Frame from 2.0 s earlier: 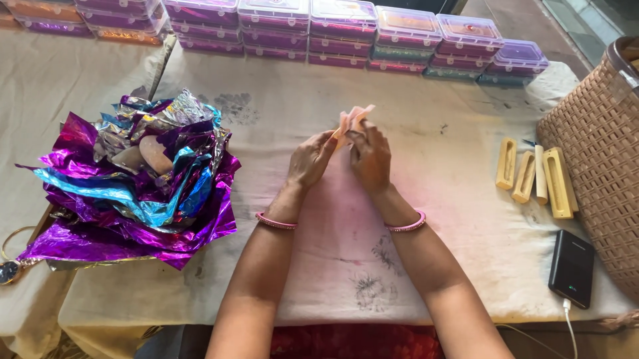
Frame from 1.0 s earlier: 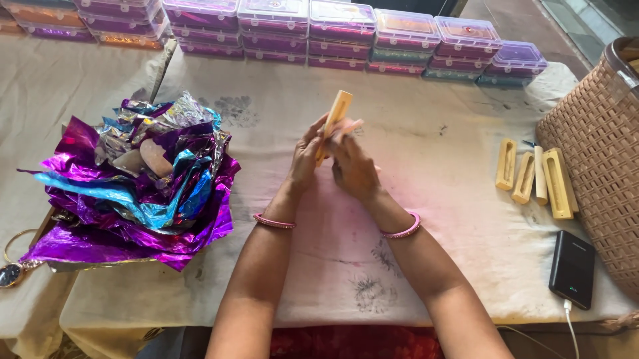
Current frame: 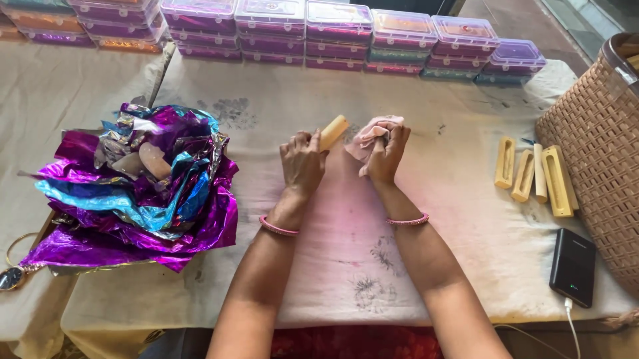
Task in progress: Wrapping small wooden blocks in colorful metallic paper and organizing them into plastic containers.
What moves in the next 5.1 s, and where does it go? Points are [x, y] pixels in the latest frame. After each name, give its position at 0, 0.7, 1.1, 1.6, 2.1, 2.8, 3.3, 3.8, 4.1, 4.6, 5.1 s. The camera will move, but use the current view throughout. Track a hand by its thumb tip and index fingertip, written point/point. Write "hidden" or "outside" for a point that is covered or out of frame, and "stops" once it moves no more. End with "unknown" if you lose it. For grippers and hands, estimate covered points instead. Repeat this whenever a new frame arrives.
slotted wooden block: [323, 140] [325, 148] [326, 157] [335, 147] [331, 159] [339, 153] [291, 125] [324, 135] [333, 147] [333, 150] [348, 148]
pale pink cloth: [373, 135] [341, 123] [329, 132] [351, 136] [331, 122] [381, 106] [309, 160] [348, 127] [351, 126] [354, 119] [331, 154]
left hand: [327, 151]/[317, 129] [323, 159]/[317, 134] [324, 163]/[321, 146] [330, 160]/[325, 139] [328, 145]/[339, 139] [334, 148]/[344, 138] [283, 129]/[295, 123] [313, 132]/[289, 112] [332, 155]/[325, 129] [331, 163]/[320, 147] [331, 162]/[323, 144]
right hand: [382, 137]/[378, 127] [337, 145]/[336, 131] [328, 152]/[325, 143] [345, 140]/[346, 129] [328, 150]/[330, 135] [354, 132]/[369, 108] [308, 171]/[312, 158] [350, 149]/[349, 131] [357, 140]/[356, 130] [342, 142]/[352, 123] [342, 150]/[334, 146]

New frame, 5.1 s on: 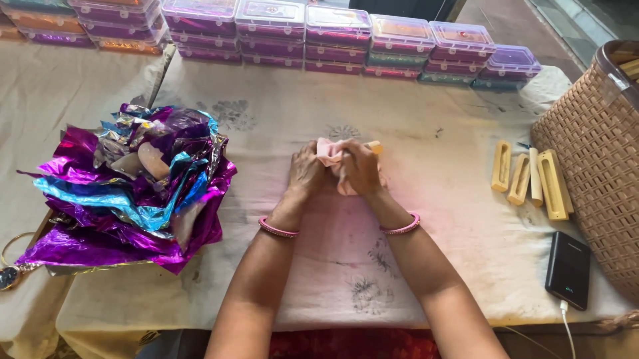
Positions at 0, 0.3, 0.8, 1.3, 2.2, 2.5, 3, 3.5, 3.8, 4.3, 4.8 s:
slotted wooden block: [351, 152] [341, 154] [338, 154] [347, 149] [344, 153] [348, 145] [343, 146] [333, 125] [344, 153] [351, 160] [342, 153]
pale pink cloth: [334, 158] [356, 143] [352, 139] [380, 168] [396, 164] [381, 168] [387, 167] [361, 160] [369, 124] [382, 129] [350, 128]
left hand: [334, 165]/[327, 147] [339, 166]/[330, 148] [336, 166]/[331, 147] [332, 163]/[314, 123] [335, 170]/[317, 121] [325, 158]/[312, 120] [337, 161]/[330, 137] [312, 136]/[330, 129] [335, 147]/[346, 153] [342, 157]/[354, 153] [327, 146]/[341, 143]
right hand: [346, 153]/[338, 149] [362, 142]/[364, 132] [353, 140]/[355, 137] [335, 158]/[330, 149] [348, 148]/[357, 125] [318, 168]/[321, 142] [334, 159]/[335, 133] [309, 189]/[305, 149] [354, 144]/[356, 122] [375, 134]/[379, 120] [332, 159]/[336, 129]

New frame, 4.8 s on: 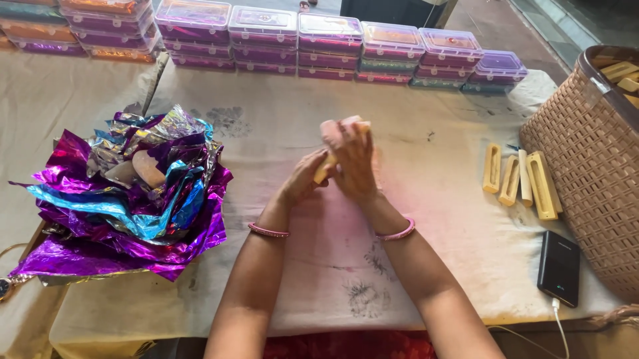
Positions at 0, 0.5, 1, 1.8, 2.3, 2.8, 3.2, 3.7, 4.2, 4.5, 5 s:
slotted wooden block: [334, 157] [315, 131] [340, 157] [293, 156] [316, 173] [317, 176] [292, 152] [333, 152] [341, 151] [328, 155] [336, 151]
pale pink cloth: [341, 132] [355, 162] [336, 155] [316, 175] [331, 162] [332, 162] [312, 179] [360, 170] [355, 168] [346, 142] [318, 149]
left hand: [320, 150]/[333, 147] [316, 143]/[309, 132] [326, 168]/[322, 154] [275, 134]/[268, 124] [313, 145]/[321, 125] [316, 145]/[326, 132] [283, 138]/[273, 119] [322, 152]/[309, 132] [319, 161]/[312, 152] [328, 166]/[311, 156] [323, 165]/[317, 155]
right hand: [324, 162]/[328, 133] [352, 144]/[362, 142] [319, 162]/[323, 140] [307, 179]/[306, 158] [316, 171]/[327, 130] [321, 164]/[327, 130] [301, 184]/[304, 145] [353, 149]/[355, 140] [326, 160]/[316, 145] [339, 155]/[340, 132] [324, 163]/[318, 152]

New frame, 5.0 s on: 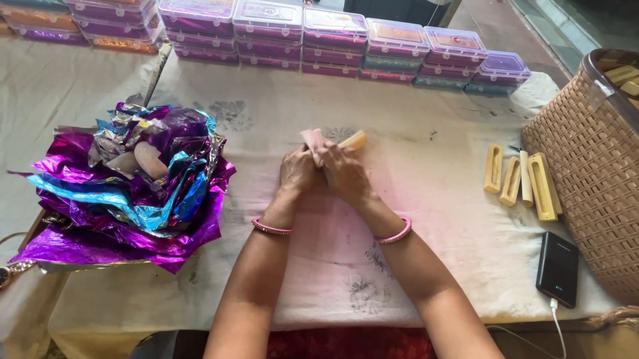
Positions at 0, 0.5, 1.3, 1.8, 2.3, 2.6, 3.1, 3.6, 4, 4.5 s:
slotted wooden block: [339, 149] [343, 154] [343, 152] [345, 153] [344, 151] [341, 155] [341, 148] [325, 148] [325, 147] [311, 122]
pale pink cloth: [321, 147] [337, 152] [327, 151] [331, 154] [342, 148] [359, 159] [357, 144] [336, 124] [338, 145] [331, 180]
left hand: [325, 163]/[320, 152] [327, 166]/[320, 154] [323, 159]/[316, 151] [323, 164]/[318, 151] [334, 169]/[327, 153] [337, 168]/[330, 148] [339, 160]/[330, 139] [319, 142]/[332, 134] [320, 138]/[335, 132] [314, 135]/[313, 122]
right hand: [327, 161]/[321, 149] [325, 158]/[328, 140] [322, 160]/[324, 142] [323, 164]/[321, 154] [339, 156]/[340, 144] [354, 145]/[353, 134] [361, 141]/[357, 133] [318, 169]/[322, 135] [322, 165]/[333, 127] [323, 164]/[330, 153]

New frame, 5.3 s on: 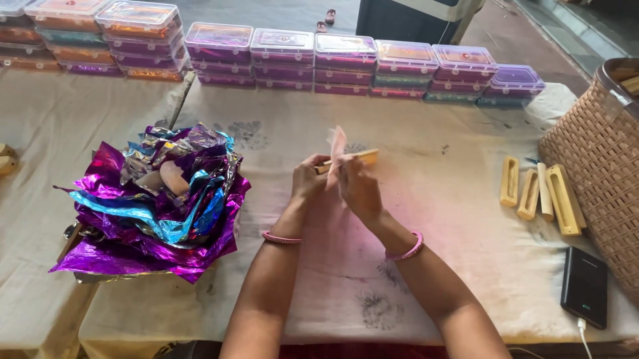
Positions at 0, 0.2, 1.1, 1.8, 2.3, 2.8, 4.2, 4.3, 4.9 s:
slotted wooden block: [347, 162] [357, 169] [348, 170] [347, 168] [347, 170] [356, 169] [350, 171] [352, 172] [366, 167]
pale pink cloth: [337, 155] [328, 158] [362, 155] [357, 157] [360, 158] [356, 162] [369, 169] [370, 169] [387, 162]
left hand: [337, 167]/[330, 159] [338, 174]/[333, 171] [339, 182]/[330, 166] [338, 181]/[326, 152] [340, 183]/[327, 149] [335, 183]/[327, 150] [346, 181]/[338, 167] [347, 181]/[339, 165] [357, 180]/[356, 157]
right hand: [337, 172]/[339, 164] [338, 174]/[336, 164] [363, 158]/[374, 146] [362, 162]/[359, 149] [360, 160]/[362, 150] [345, 167]/[345, 156] [365, 159]/[374, 150] [366, 158]/[373, 153] [402, 139]/[384, 132]

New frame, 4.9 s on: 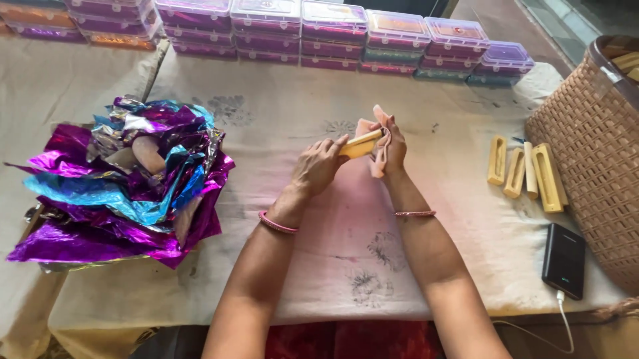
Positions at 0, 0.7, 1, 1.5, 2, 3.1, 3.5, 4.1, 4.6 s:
slotted wooden block: [356, 147] [347, 164] [355, 164] [322, 119] [333, 140] [326, 155] [330, 153] [326, 155] [326, 156]
pale pink cloth: [377, 142] [367, 124] [378, 148] [313, 175] [358, 169] [336, 162] [337, 161] [333, 165] [343, 168]
left hand: [347, 160]/[347, 136] [346, 149]/[356, 155] [353, 155]/[361, 156] [309, 132]/[317, 121] [324, 138]/[310, 112] [381, 122]/[362, 106] [358, 135]/[341, 113] [369, 143]/[351, 111] [319, 166]/[315, 145]
right hand: [392, 118]/[374, 111] [351, 144]/[354, 133] [391, 120]/[380, 130] [319, 153]/[337, 127] [362, 150]/[355, 141] [325, 161]/[329, 137] [327, 163]/[332, 138] [323, 165]/[327, 139] [340, 158]/[337, 147]

